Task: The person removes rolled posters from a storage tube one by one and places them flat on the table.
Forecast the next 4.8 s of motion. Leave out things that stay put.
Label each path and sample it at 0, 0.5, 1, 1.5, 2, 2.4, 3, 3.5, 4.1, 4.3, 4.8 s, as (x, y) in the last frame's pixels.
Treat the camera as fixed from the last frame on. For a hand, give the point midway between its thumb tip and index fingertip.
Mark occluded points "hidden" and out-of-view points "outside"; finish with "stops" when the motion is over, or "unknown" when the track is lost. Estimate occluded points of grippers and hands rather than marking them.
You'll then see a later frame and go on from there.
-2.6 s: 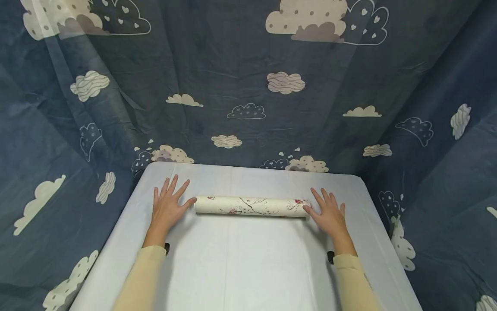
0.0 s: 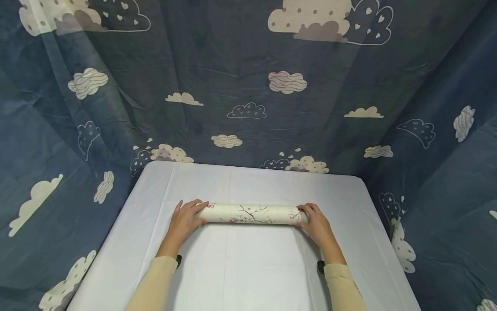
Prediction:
left hand: (215, 211) (216, 215) (215, 222) (217, 224) (219, 224) stops
right hand: (304, 214) (304, 216) (304, 215) (305, 212) (305, 208) (306, 207) (304, 203) (284, 203) (259, 214) (251, 216) (239, 222)

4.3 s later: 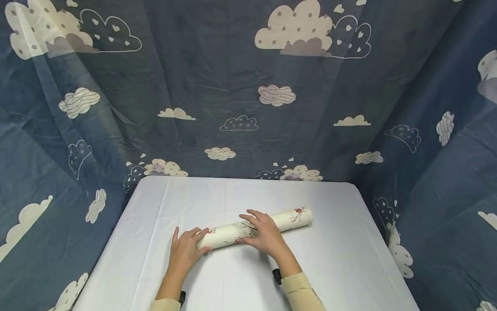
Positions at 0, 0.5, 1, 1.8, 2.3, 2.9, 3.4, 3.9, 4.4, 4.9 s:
left hand: (217, 238) (217, 238) (216, 238) (216, 238) (216, 237) (205, 232) (204, 237) stops
right hand: (247, 227) (234, 233) (226, 237) (223, 238) stops

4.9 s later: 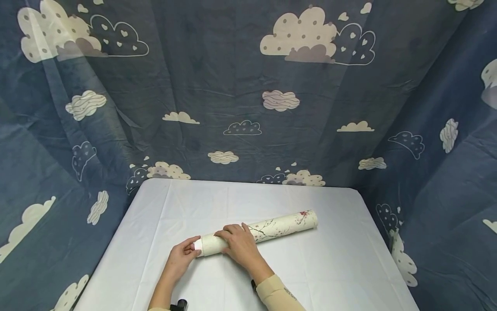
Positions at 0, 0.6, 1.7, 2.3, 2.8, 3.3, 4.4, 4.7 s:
cream storage tube with blossom print: (260, 232) (264, 231) (269, 228) (272, 228) (274, 227) (276, 227) (280, 226) (281, 226)
white rolled poster: (198, 246) (200, 246) (204, 245) (205, 245) (206, 245) stops
right hand: (226, 241) (229, 240) (235, 238) (238, 238) (241, 237) (243, 237) (247, 236) (248, 235)

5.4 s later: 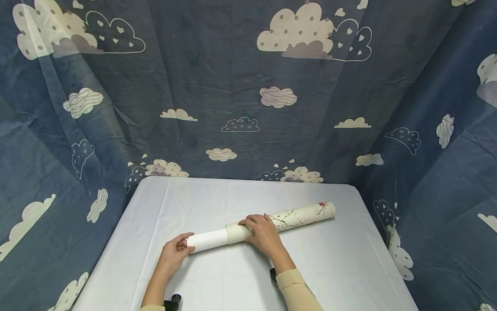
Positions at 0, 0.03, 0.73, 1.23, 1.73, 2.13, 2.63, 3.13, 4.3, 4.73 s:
cream storage tube with blossom print: (282, 221) (282, 221) (286, 220) (288, 219) (291, 218) (293, 218) (296, 217) (298, 216) (305, 215) (306, 215)
left hand: (202, 239) (201, 239) (200, 240) (199, 240) (198, 240) (197, 240) (196, 240) (193, 240) (186, 240) (181, 241)
right hand: (250, 231) (250, 231) (254, 230) (257, 229) (260, 228) (262, 226) (265, 226) (267, 225) (274, 224) (275, 223)

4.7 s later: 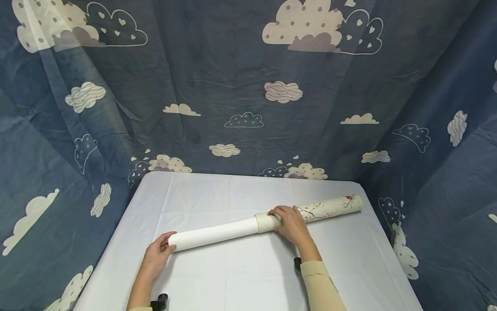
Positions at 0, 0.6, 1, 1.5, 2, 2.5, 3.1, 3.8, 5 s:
cream storage tube with blossom print: (310, 213) (312, 213) (312, 213) (313, 213) (313, 213) (313, 213) (314, 216) (316, 235) (312, 245)
white rolled poster: (214, 234) (211, 235) (209, 234) (206, 235) (203, 235) (200, 235) (199, 239) (206, 240) (218, 244)
left hand: (184, 237) (178, 238) (173, 237) (166, 237) (161, 237) (156, 238) (155, 238) (164, 228) (181, 217)

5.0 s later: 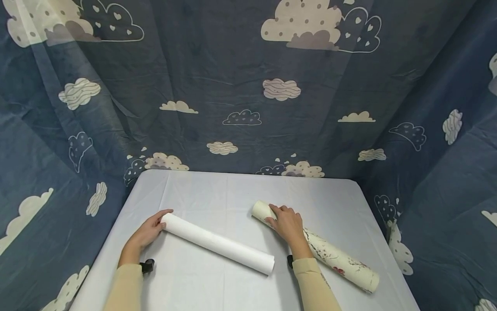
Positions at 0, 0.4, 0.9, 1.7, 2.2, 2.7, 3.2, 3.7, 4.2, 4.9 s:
right hand: (275, 211) (274, 211) (274, 212) (274, 211) (279, 210) (289, 213) (302, 219) (317, 224) (324, 230) (339, 237)

